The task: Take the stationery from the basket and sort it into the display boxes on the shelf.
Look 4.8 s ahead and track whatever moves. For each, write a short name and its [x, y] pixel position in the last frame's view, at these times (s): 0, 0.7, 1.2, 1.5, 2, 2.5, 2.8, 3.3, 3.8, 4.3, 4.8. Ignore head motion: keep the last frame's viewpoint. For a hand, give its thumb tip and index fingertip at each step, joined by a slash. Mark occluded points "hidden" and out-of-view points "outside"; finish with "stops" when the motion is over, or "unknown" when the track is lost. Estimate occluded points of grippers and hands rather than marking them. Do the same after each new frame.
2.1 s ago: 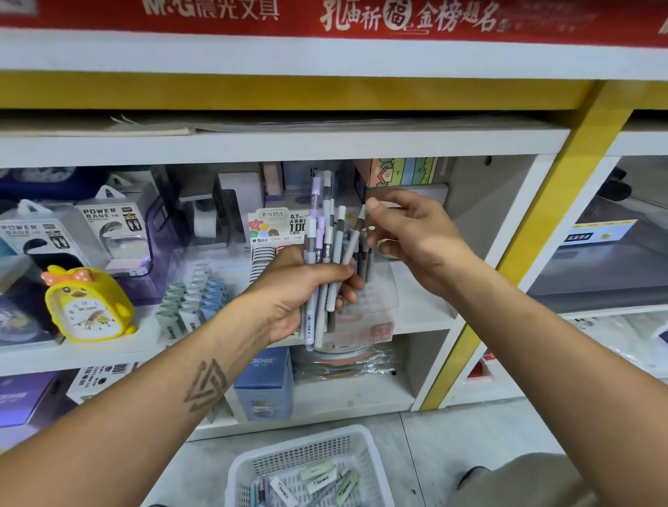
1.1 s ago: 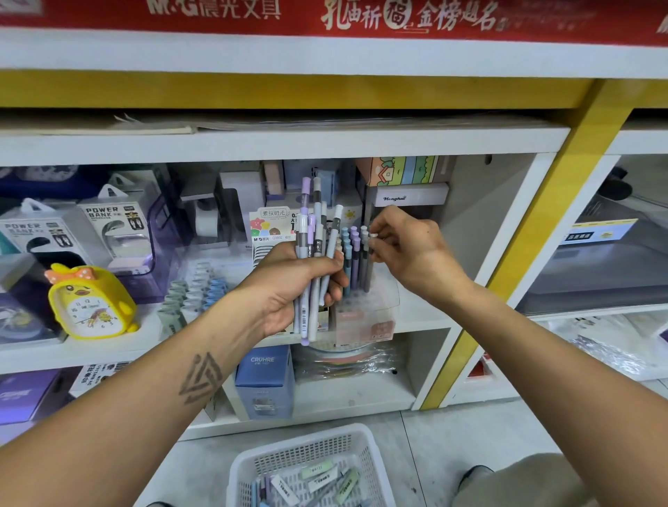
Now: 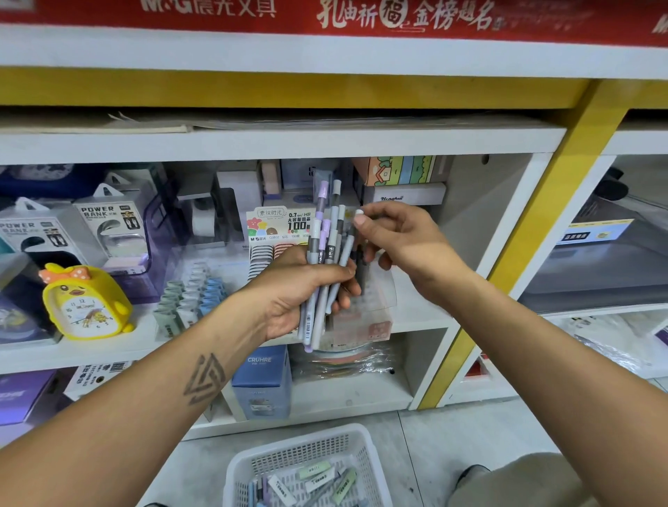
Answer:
bunch of grey and purple pens: [325, 267] [316, 267] [312, 267] [312, 267] [314, 267] [297, 265] [300, 267] [305, 268] [304, 272] stops
grey pen with white cap: [345, 256] [388, 249] [369, 261] [373, 264] hidden hidden hidden hidden hidden hidden hidden
grey pen with white cap: hidden hidden [337, 251] [341, 251] [349, 263] [369, 266] [365, 272] hidden hidden hidden hidden
grey pen with white cap: hidden [329, 242] [332, 236] [333, 235] [340, 234] [314, 233] [324, 235] [349, 235] [388, 253] [372, 266] hidden
left hand: [353, 275]/[356, 272] [334, 274]/[334, 272] [336, 270]/[341, 269] [340, 269]/[347, 268] [347, 274]/[351, 268] [322, 262]/[316, 262] [327, 265]/[328, 267] [339, 271]/[340, 271] [333, 272]/[339, 272] [335, 275]/[340, 271] [341, 272]/[348, 269]
right hand: [359, 221]/[359, 218] [394, 217]/[395, 210] [369, 246]/[370, 239] [380, 241]/[382, 245] [372, 219]/[369, 219] [374, 241]/[368, 236] [364, 253]/[360, 251] [376, 222]/[372, 221] [393, 220]/[397, 209] [376, 246]/[379, 241] [361, 227]/[359, 234]

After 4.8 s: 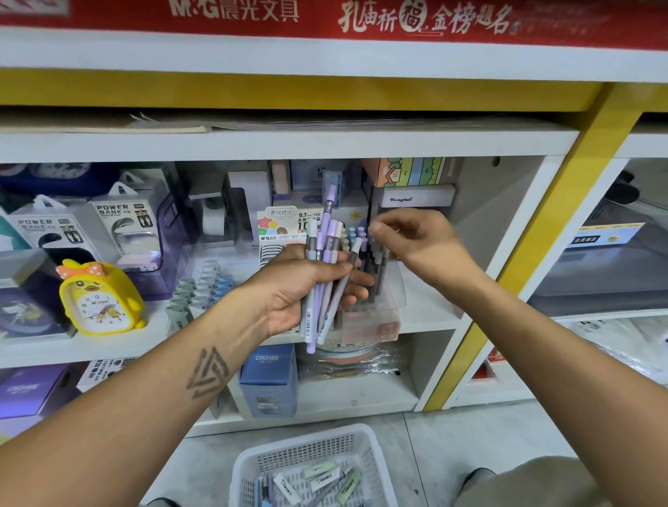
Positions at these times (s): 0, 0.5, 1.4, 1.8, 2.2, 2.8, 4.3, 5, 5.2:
bunch of grey and purple pens: [318, 274] [303, 269] [318, 272] [323, 275] [313, 270] [304, 270] [306, 279] [317, 284] [311, 283]
grey pen with white cap: [340, 289] [382, 260] [379, 282] hidden hidden hidden hidden hidden hidden
beige pen: hidden hidden [332, 280] [347, 277] [384, 268] [365, 275] hidden hidden hidden
purple pen: hidden hidden [323, 234] [344, 237] [327, 227] [310, 232] [367, 270] hidden hidden
purple pen: hidden hidden hidden hidden hidden hidden [322, 279] [340, 294] [373, 267]
purple pen: hidden hidden hidden hidden hidden hidden [310, 299] [324, 308] [315, 305]
left hand: [352, 271]/[358, 269] [332, 264]/[339, 264] [350, 266]/[354, 268] [358, 269]/[370, 272] [341, 257]/[350, 260] [329, 251]/[329, 251] [331, 259]/[338, 262] [356, 272]/[365, 273] [341, 264]/[352, 272]
right hand: [372, 228]/[370, 235] [401, 214]/[396, 212] [386, 255]/[383, 258] [368, 235]/[367, 238] [406, 220]/[402, 220] [378, 247]/[378, 242] [369, 245]/[366, 240] [356, 234]/[353, 234] [390, 213]/[385, 211]

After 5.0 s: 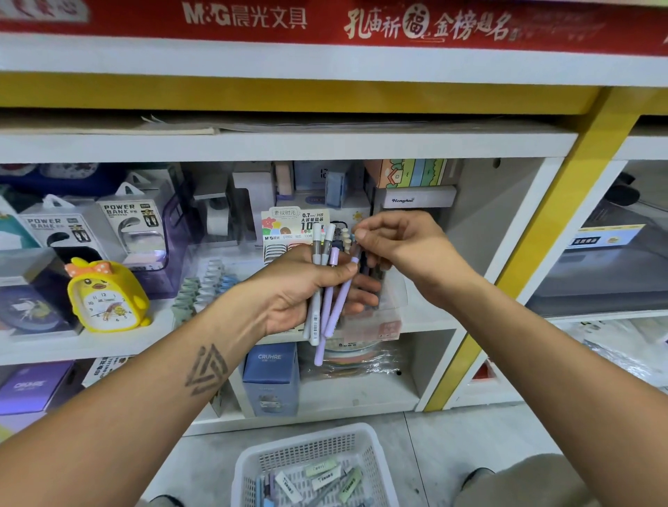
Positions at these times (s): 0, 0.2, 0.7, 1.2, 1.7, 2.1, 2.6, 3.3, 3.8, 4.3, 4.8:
purple pen: [342, 293] [375, 266] [370, 273] [368, 274] hidden hidden hidden hidden hidden hidden hidden
purple pen: [327, 306] [318, 304] [321, 312] [328, 300] [329, 296] [338, 291] [373, 275] hidden hidden hidden hidden
grey pen with white cap: hidden hidden hidden [322, 280] [325, 280] [329, 280] [319, 272] [339, 270] [397, 261] [390, 274] hidden
grey pen with white cap: hidden hidden hidden [307, 283] [309, 282] [313, 282] [305, 274] [316, 284] [313, 279] [332, 282] [347, 285]
left hand: [358, 271]/[367, 272] [343, 264]/[355, 271] [341, 274]/[355, 273] [344, 274]/[355, 268] [350, 269]/[359, 269] [352, 263]/[366, 262] [340, 256]/[349, 250] [348, 268]/[358, 263] [340, 261]/[352, 261] [347, 259]/[366, 268] [373, 267]/[380, 266]
right hand: [359, 234]/[356, 234] [392, 213]/[387, 211] [368, 250]/[374, 244] [369, 248]/[375, 245] [365, 255]/[370, 259] [364, 230]/[361, 241] [374, 246]/[370, 250] [370, 240]/[363, 237] [403, 221]/[406, 215] [392, 253]/[399, 255] [376, 231]/[371, 234]

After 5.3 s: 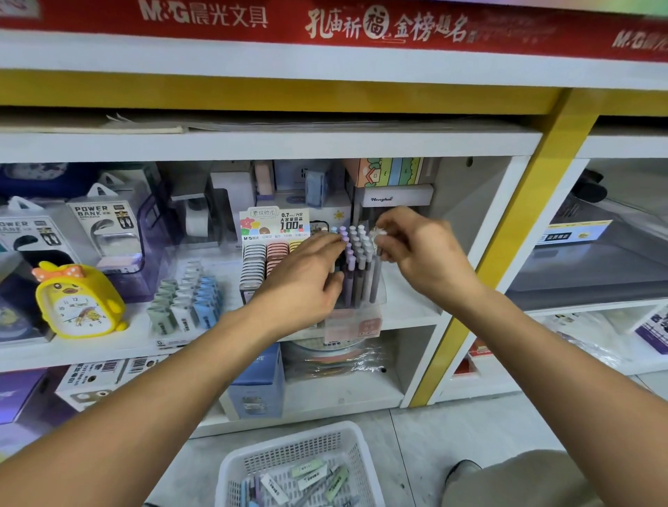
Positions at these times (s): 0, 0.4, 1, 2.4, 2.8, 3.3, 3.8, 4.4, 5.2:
left hand: [340, 270]/[345, 233] [341, 279]/[343, 238] [316, 280]/[327, 254] outside outside outside outside outside [296, 502]/[295, 502]
right hand: [381, 237]/[379, 230] [367, 258]/[371, 258] [373, 260]/[356, 249] outside outside/[334, 490] outside/[319, 485] outside outside outside

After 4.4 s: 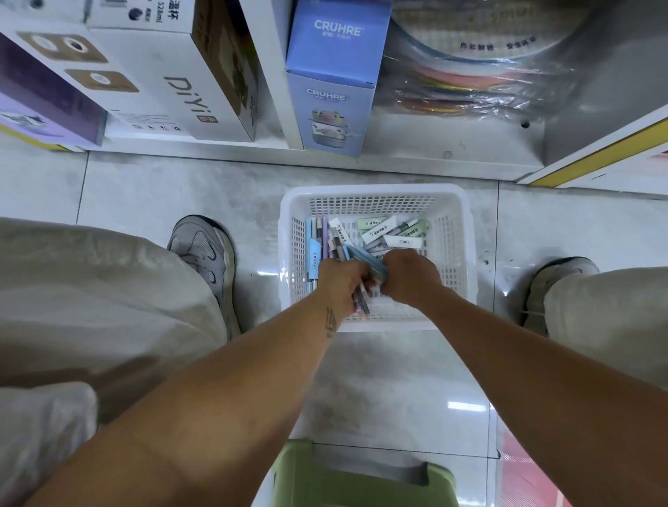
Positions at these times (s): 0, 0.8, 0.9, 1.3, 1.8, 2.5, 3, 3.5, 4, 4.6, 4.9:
bunch of pastel pens and erasers: [353, 270] [342, 261] [343, 261] [350, 262] [364, 250] outside hidden hidden hidden hidden hidden
white eraser: hidden [374, 291] [377, 290] [390, 291] [440, 259] hidden hidden hidden hidden hidden hidden
left hand: [371, 276]/[365, 272] [373, 255]/[369, 253] [374, 254]/[367, 253] [380, 265]/[374, 261] [392, 269]/[392, 256] unknown
right hand: [387, 284]/[388, 274] [363, 291]/[353, 272] [361, 288]/[351, 266] [373, 281]/[374, 264] [436, 262]/[423, 221] unknown

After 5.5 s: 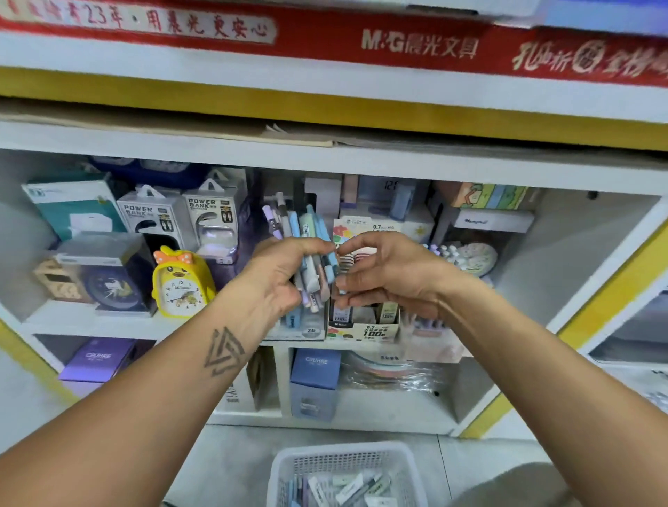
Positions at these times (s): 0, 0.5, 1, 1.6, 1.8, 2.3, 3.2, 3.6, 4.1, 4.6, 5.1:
bunch of pastel pens and erasers: [304, 254] [361, 280] [384, 296] [381, 284] [380, 280] [363, 271] [369, 281] [354, 270] [276, 252] [248, 261] [237, 276]
light blue pen: [324, 243] [442, 253] [448, 298] [427, 300] hidden hidden hidden hidden hidden hidden hidden
light blue pen: hidden [388, 293] [410, 307] [410, 295] [410, 292] [437, 253] [429, 303] hidden hidden hidden hidden
pink eraser: hidden hidden hidden hidden hidden [382, 297] [389, 303] [390, 289] [358, 265] [314, 293] [312, 314]
left hand: [337, 255]/[328, 249] [399, 287]/[393, 284] [414, 303]/[412, 297] [414, 287]/[408, 281] [415, 284]/[408, 275] [395, 270]/[392, 264] [403, 277]/[400, 275] [393, 262]/[386, 259] [309, 240]/[308, 240] [280, 249]/[280, 252] [272, 265]/[269, 266]
right hand: [340, 289]/[337, 263] [491, 226]/[486, 232] [446, 262]/[444, 256] [430, 277]/[433, 281] [424, 262]/[426, 268] [465, 237]/[459, 238] [429, 291]/[434, 282] [387, 287]/[401, 275] [375, 272]/[372, 259] [328, 280]/[318, 274] [320, 294]/[300, 298]

